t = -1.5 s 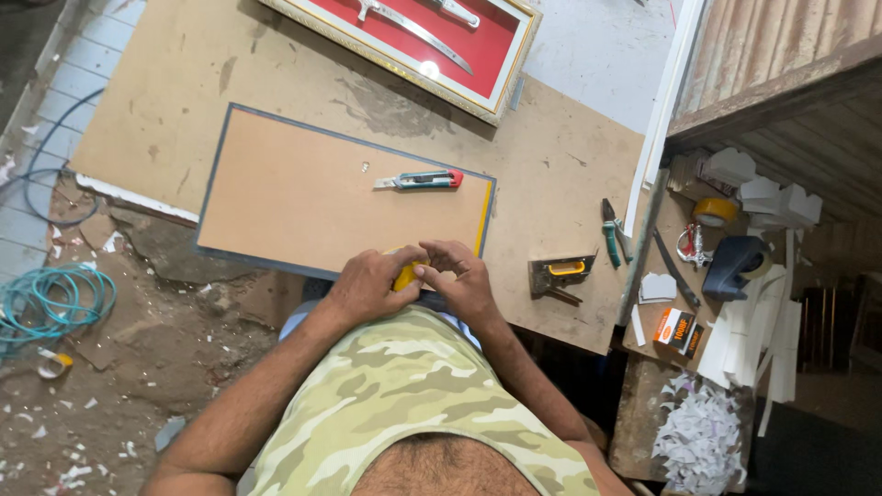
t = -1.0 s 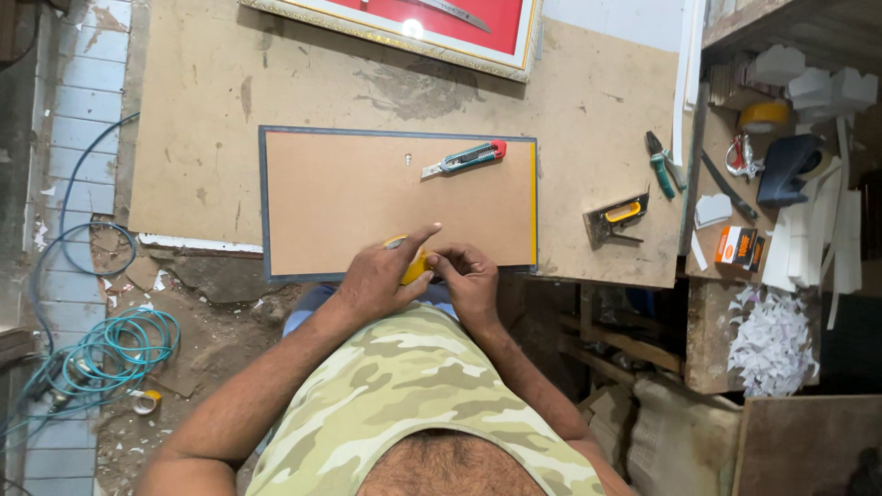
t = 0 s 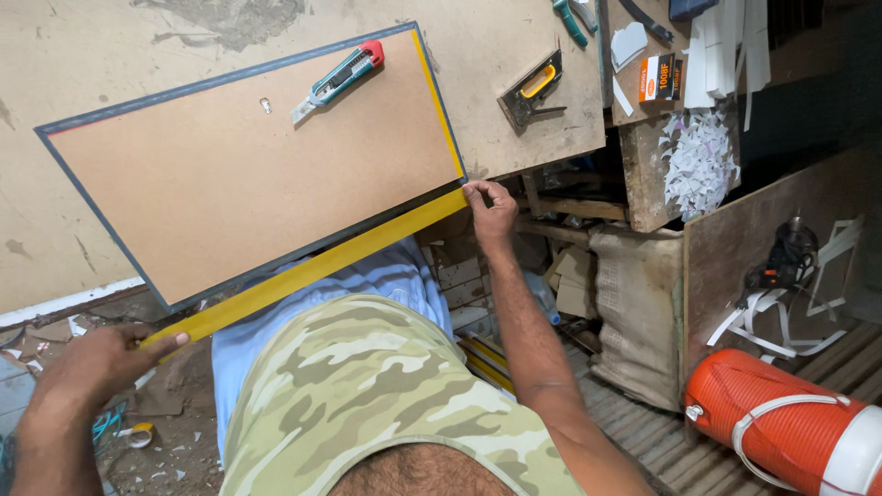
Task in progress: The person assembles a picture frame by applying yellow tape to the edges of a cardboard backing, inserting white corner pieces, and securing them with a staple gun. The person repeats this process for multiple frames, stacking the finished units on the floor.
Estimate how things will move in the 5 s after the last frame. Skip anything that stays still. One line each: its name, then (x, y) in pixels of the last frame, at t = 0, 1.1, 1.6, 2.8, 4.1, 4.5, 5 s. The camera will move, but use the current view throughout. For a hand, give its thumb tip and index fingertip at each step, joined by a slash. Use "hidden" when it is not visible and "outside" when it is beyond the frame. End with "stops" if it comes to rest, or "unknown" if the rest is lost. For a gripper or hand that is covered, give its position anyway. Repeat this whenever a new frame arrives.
roll of yellow tape: (138, 344) (138, 313) (151, 305) (178, 280) (215, 277) (222, 270) (206, 274)
teal and red utility knife: (340, 80) (340, 80) (340, 80) (340, 80) (200, 326) (220, 335) (177, 191)
left hand: (178, 342)/(144, 351) (173, 298)/(166, 298) (179, 291)/(171, 288) (195, 271)/(197, 270) (217, 263)/(217, 253) (220, 260)/(220, 251) (223, 271)/(198, 251)
right hand: (468, 186)/(471, 188) (470, 165)/(473, 164) (470, 161)/(476, 160) (433, 184)/(465, 128) (244, 315)/(235, 281) (257, 317)/(272, 308) (280, 180)/(244, 151)

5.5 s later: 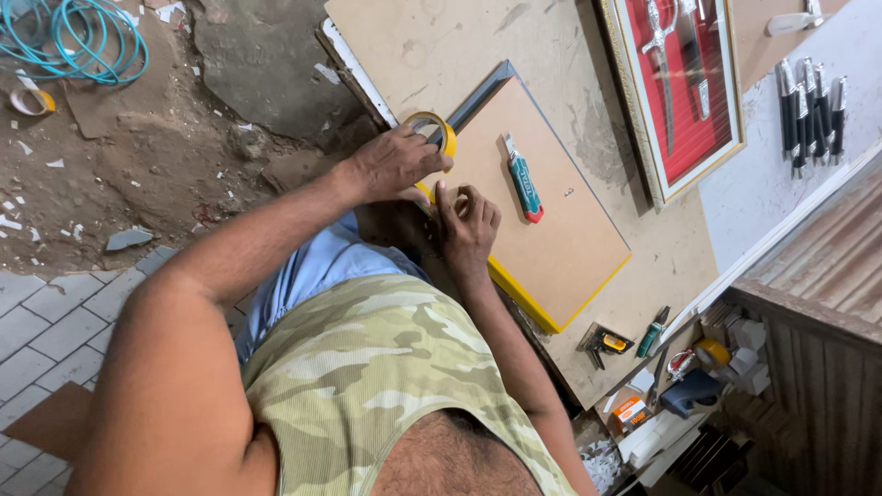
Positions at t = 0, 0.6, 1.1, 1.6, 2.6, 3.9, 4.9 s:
roll of yellow tape: (429, 139) (401, 136) (397, 111) (377, 110) (423, 221) (380, 239) (389, 225)
left hand: (424, 204)/(447, 162) (395, 177)/(420, 162) (391, 161)/(416, 135) (379, 156)/(401, 125) (434, 228)/(438, 205) (403, 243)/(388, 227) (412, 227)/(400, 219)
right hand: (437, 206)/(439, 181) (531, 313)/(542, 299) (437, 211)/(436, 186) (503, 286)/(516, 269) (522, 270)/(528, 260) (523, 145)/(527, 147) (417, 226)/(479, 180)

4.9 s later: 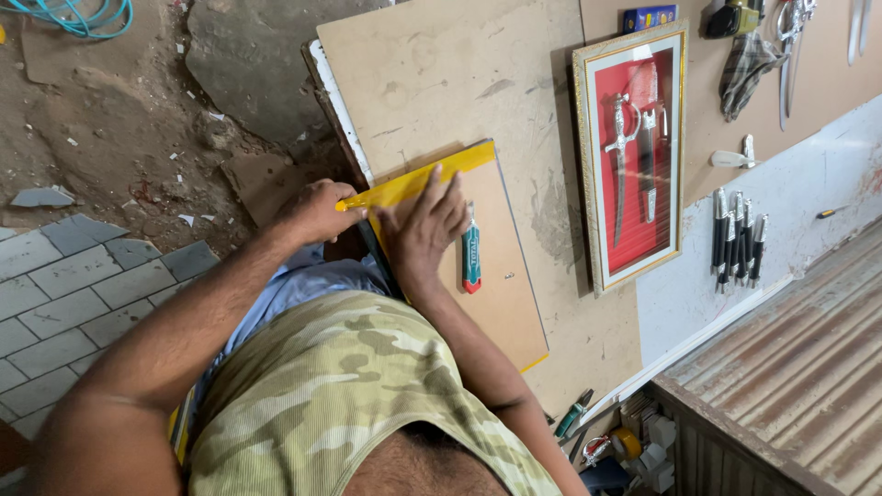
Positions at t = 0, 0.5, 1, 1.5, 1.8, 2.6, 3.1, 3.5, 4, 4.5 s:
roll of yellow tape: (342, 207) (340, 212) (349, 210) (348, 208) (315, 190) (355, 215) (368, 217) (354, 202) (428, 195) (473, 253)
teal and red utility knife: (471, 252) (452, 249) (386, 251) (402, 261) (463, 270) (440, 232) stops
left hand: (366, 213)/(354, 205) (365, 213)/(352, 210) (367, 212)/(357, 205) (362, 211)/(356, 198) (335, 207)/(316, 177) (388, 234)/(371, 208) (393, 231)/(374, 203) (379, 214)/(359, 191) (441, 204)/(445, 194) (474, 283)/(498, 257)
right hand: (372, 207)/(443, 169) (438, 252)/(463, 241) (382, 257)/(395, 249) (395, 263)/(411, 256) (453, 269)/(472, 264) (463, 198)/(455, 189) (391, 255)/(397, 228) (508, 163)/(519, 166) (471, 241)/(479, 232) (489, 288)/(490, 292)

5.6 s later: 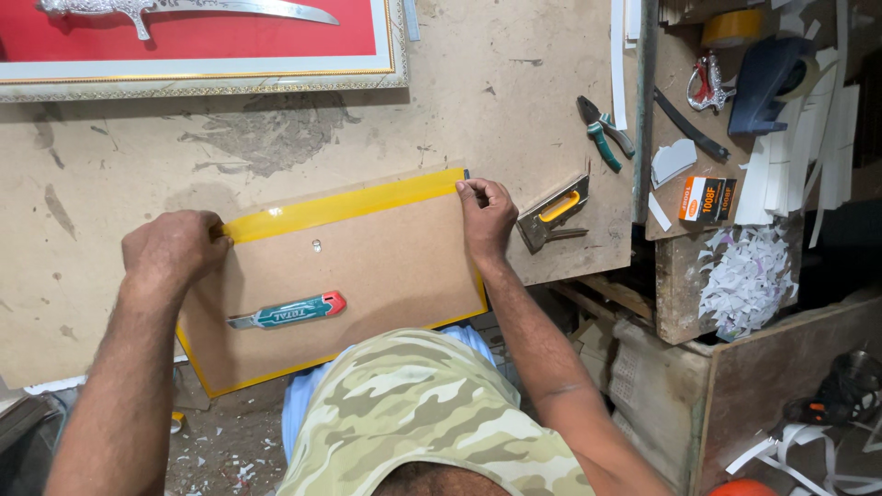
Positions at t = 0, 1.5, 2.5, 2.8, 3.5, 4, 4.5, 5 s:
roll of yellow tape: (216, 234) (101, 237) (117, 235) (117, 232) (95, 227) (101, 230) outside (27, 209)
teal and red utility knife: (291, 311) (291, 311) (291, 311) (291, 311) (188, 276) (196, 267) (248, 286) (278, 285)
left hand: (224, 244)/(216, 234) (141, 249)/(140, 241) (148, 248)/(150, 229) (150, 243)/(149, 227) (132, 240)/(136, 218) (137, 238)/(139, 216) (74, 214)/(59, 191) (178, 246)/(169, 232)
right hand: (461, 184)/(469, 183) (398, 205)/(448, 163) (236, 251)/(311, 198) (114, 325)/(139, 241) (158, 285)/(181, 275) (145, 275)/(173, 272) (186, 294)/(193, 260) (225, 252)/(213, 227)

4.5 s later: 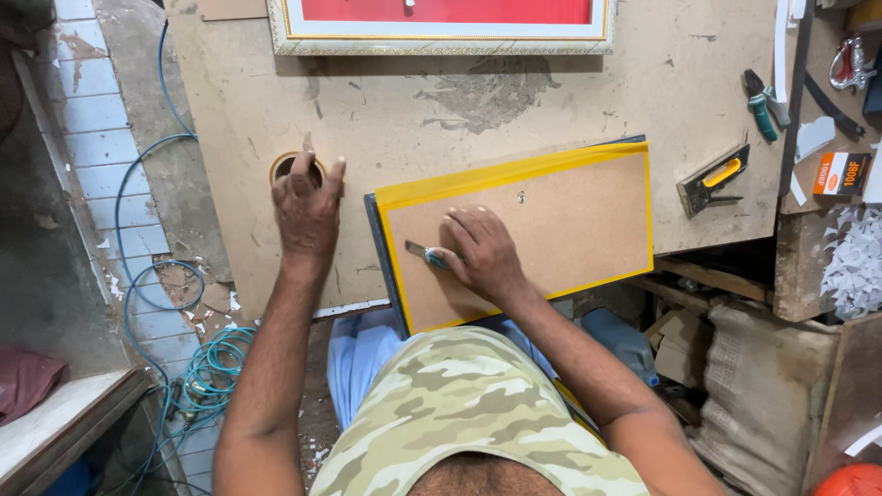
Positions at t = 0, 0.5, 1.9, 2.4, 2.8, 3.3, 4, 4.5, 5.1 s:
picture frame with brown cardboard backing: (517, 234) (517, 234) (517, 234) (517, 234) (517, 234) (455, 246) (461, 243) (475, 259) (517, 246)
roll of yellow tape: (298, 175) (327, 171) stops
teal and red utility knife: (441, 259) (449, 263) (449, 263) (449, 263) (492, 247) (661, 116) stops
white corner piece: (814, 135) (814, 135) (814, 135) (814, 135) (814, 135) (814, 135) (760, 159) (773, 152) (752, 151)
left hand: (336, 180)/(334, 158) (420, 212)/(417, 198) (452, 213)/(447, 206) (486, 203)/(469, 181) (553, 262)/(524, 227) (591, 275)/(563, 225) (550, 311)/(567, 266) (658, 225)/(674, 193) (731, 193)/(753, 168)
right hand: (439, 253)/(449, 221) (462, 217)/(456, 194) (551, 181)/(550, 175) (701, 202)/(703, 193) (731, 229)/(733, 226) (757, 202)/(768, 194) (736, 171)/(757, 163) (750, 159)/(758, 159) (759, 166)/(770, 158)

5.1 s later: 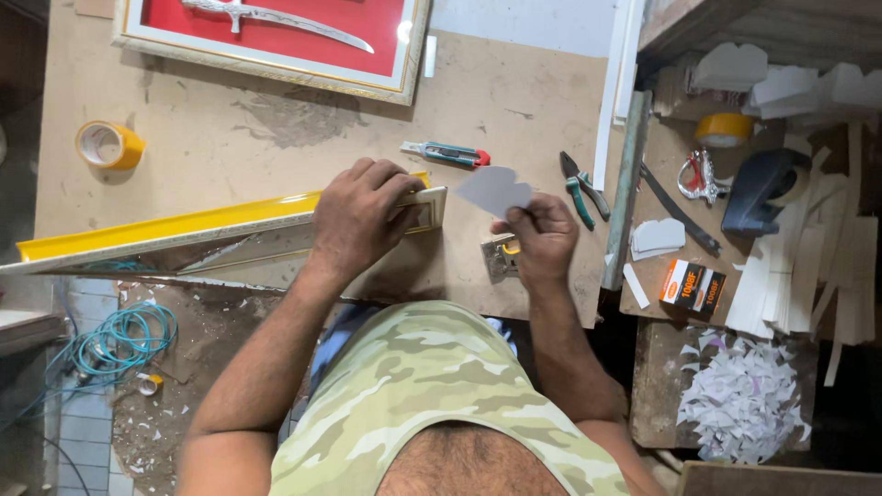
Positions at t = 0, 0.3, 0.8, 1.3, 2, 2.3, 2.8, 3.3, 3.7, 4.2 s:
picture frame with brown cardboard backing: (232, 231) (274, 228) (221, 254) (131, 348) (236, 298) (267, 269) stops
white corner piece: (493, 192) (454, 190) (447, 192) (451, 246) (441, 263) (443, 242) (448, 241) stops
metal staple gun with yellow handle: (504, 256) (504, 256) (504, 256) (504, 256) (504, 256) (504, 256) (504, 256) (472, 257) (450, 257) (463, 264)
left hand: (414, 211)/(416, 185) (435, 202)/(421, 167) (428, 208)/(430, 182) (450, 248)/(438, 233) (338, 311)/(338, 286) (386, 304)/(377, 249) (445, 256)/(440, 236) (445, 257)/(439, 238) (447, 256)/(440, 237) (426, 251)/(408, 210)
right hand: (513, 210)/(523, 203) (466, 207)/(476, 199) (459, 203)/(481, 189) (461, 236)/(463, 221) (454, 270)/(448, 262) (458, 255)/(451, 251) (476, 271)/(477, 239) (493, 271)/(503, 262) (464, 266)/(482, 264) (480, 267)/(498, 261)

